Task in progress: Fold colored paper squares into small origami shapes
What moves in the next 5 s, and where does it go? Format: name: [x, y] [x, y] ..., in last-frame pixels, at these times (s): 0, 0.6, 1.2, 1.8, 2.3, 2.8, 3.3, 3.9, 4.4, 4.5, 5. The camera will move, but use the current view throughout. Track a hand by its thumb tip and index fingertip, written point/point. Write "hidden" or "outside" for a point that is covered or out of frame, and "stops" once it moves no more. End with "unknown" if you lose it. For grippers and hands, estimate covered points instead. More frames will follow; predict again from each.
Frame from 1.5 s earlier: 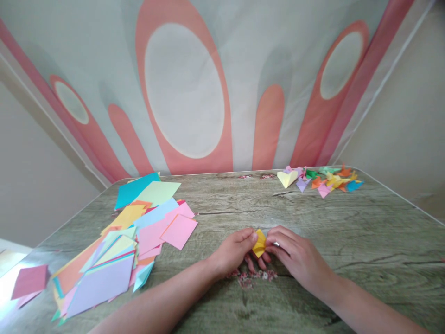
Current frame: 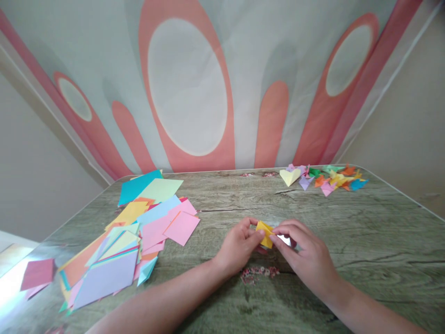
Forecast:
yellow folded origami paper: [265, 235] [269, 244] [274, 246] [274, 245] [274, 245] [273, 245] [271, 244] [268, 245] [266, 248] stops
left hand: [269, 232]/[263, 231] [272, 236]/[276, 248] [273, 243]/[266, 239] [270, 243]/[271, 238] [270, 242]/[267, 246] [270, 243]/[261, 245] [272, 241]/[270, 248] [265, 238]/[265, 245] [262, 235]/[263, 244] [264, 237]/[263, 246] [262, 242]/[261, 251]
right hand: [276, 238]/[276, 238] [278, 241]/[269, 236] [277, 239]/[268, 236] [275, 236]/[272, 240] [274, 239]/[274, 245] [273, 238]/[273, 244] [274, 238]/[273, 243] [273, 243]/[261, 236] [271, 246]/[260, 242] [271, 245]/[261, 243] [272, 247]/[265, 253]

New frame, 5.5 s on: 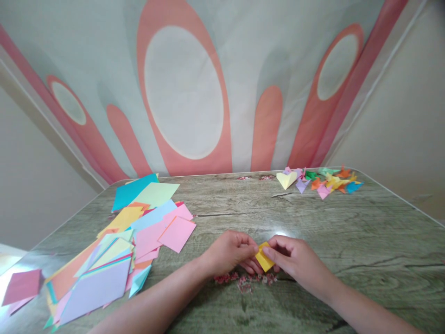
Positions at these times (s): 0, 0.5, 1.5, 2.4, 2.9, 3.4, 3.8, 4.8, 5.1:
yellow folded origami paper: [264, 257] [265, 257] [258, 242] [260, 243] [260, 244] [262, 244] [262, 242] [267, 248] [266, 245]
left hand: [264, 249]/[259, 257] [266, 249]/[261, 259] [258, 243]/[257, 249] [259, 244]/[260, 252] [263, 246]/[256, 252] [266, 248]/[256, 251] stops
right hand: [263, 249]/[266, 260] [263, 250]/[267, 259] [273, 248]/[264, 246] [269, 253]/[263, 250] [269, 251]/[265, 251] [269, 245]/[270, 250] [268, 246]/[271, 251] [264, 247]/[271, 257] [265, 246]/[268, 251]

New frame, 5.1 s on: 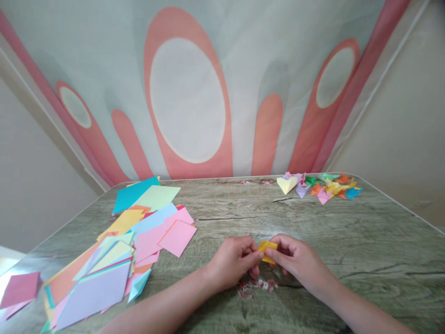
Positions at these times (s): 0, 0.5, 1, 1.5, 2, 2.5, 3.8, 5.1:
yellow folded origami paper: [268, 250] [269, 256] [263, 245] [261, 244] [262, 244] [264, 245] [264, 254] [262, 260]
left hand: [267, 254]/[260, 262] [262, 248]/[269, 267] [261, 247]/[262, 255] [264, 249]/[264, 254] [269, 254]/[260, 255] [269, 252]/[261, 258] [271, 256]/[263, 256] [263, 250]/[261, 258]
right hand: [266, 251]/[269, 256] [275, 251]/[271, 255] [273, 252]/[267, 253] [268, 251]/[269, 255] [268, 249]/[272, 255] [269, 246]/[274, 243] [266, 252]/[264, 254] [272, 258]/[262, 257]

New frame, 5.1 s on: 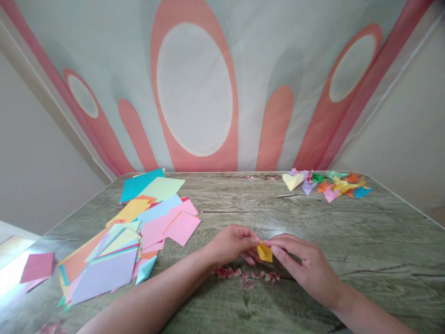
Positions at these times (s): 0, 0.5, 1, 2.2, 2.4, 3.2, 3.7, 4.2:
yellow folded origami paper: [265, 252] [263, 255] [264, 244] [266, 241] [266, 241] [270, 255] [269, 258] [270, 261]
left hand: [266, 243]/[264, 251] [265, 245]/[264, 245] [269, 250]/[263, 237] [273, 243]/[269, 254] [271, 241]/[266, 252] [276, 262]/[269, 267] [272, 264]/[266, 270] [272, 267]/[268, 274]
right hand: [275, 251]/[265, 249] [265, 251]/[267, 258] [269, 245]/[267, 245] [280, 253]/[271, 249] [279, 253]/[269, 247] [272, 247]/[267, 253] [271, 247]/[269, 254] [272, 246]/[272, 257]

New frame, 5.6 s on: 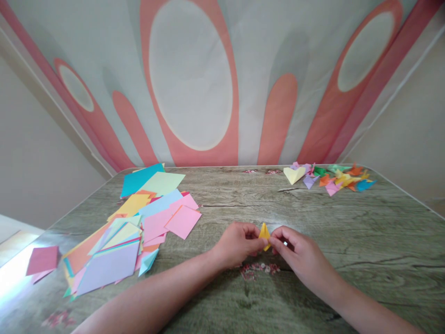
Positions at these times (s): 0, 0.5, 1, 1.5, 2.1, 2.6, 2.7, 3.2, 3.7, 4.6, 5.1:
yellow folded origami paper: [264, 236] [266, 228] [266, 232] [268, 232] [267, 239] [268, 243] [268, 244] [269, 242] [268, 237] [269, 230] [266, 235]
left hand: [270, 242]/[261, 249] [266, 232]/[262, 232] [264, 233]/[264, 229] [261, 230]/[259, 233] [262, 236]/[264, 238] [264, 240]/[268, 242] [263, 241]/[267, 242] [263, 239]/[266, 242] [267, 236]/[266, 241] [262, 233]/[264, 229] [261, 234]/[264, 225]
right hand: [270, 240]/[274, 249] [274, 233]/[268, 231] [270, 239]/[272, 242] [272, 238]/[274, 242] [272, 240]/[265, 237] [273, 244]/[277, 249] [273, 245]/[278, 250] [273, 242]/[277, 250] [272, 238]/[279, 249] [275, 235]/[278, 243] [273, 237]/[273, 243]

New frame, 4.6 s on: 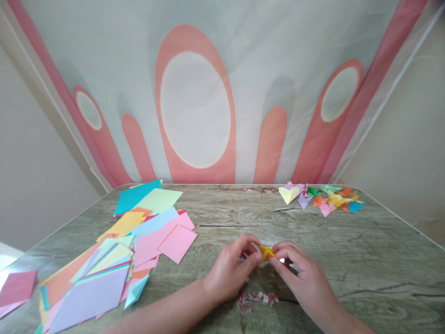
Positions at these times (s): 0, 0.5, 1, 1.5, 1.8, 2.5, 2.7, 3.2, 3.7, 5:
yellow folded origami paper: [266, 253] [263, 259] [264, 251] [261, 260] [267, 264] [265, 264] [265, 264] [263, 258] [262, 256] [264, 272]
left hand: [260, 258]/[262, 253] [258, 259]/[262, 248] [257, 260]/[263, 244] [259, 266]/[257, 261] [260, 260]/[255, 259] [258, 264]/[263, 260] [259, 267]/[262, 257] [255, 265]/[261, 257] [254, 261]/[261, 257] [259, 263]/[261, 263]
right hand: [273, 260]/[276, 269] [271, 262]/[271, 268] [275, 252]/[273, 256] [270, 275]/[267, 270] [273, 261]/[274, 263] [271, 263]/[268, 259] [271, 265]/[267, 259] [271, 265]/[263, 257] [272, 262]/[264, 259] [271, 270]/[271, 273]

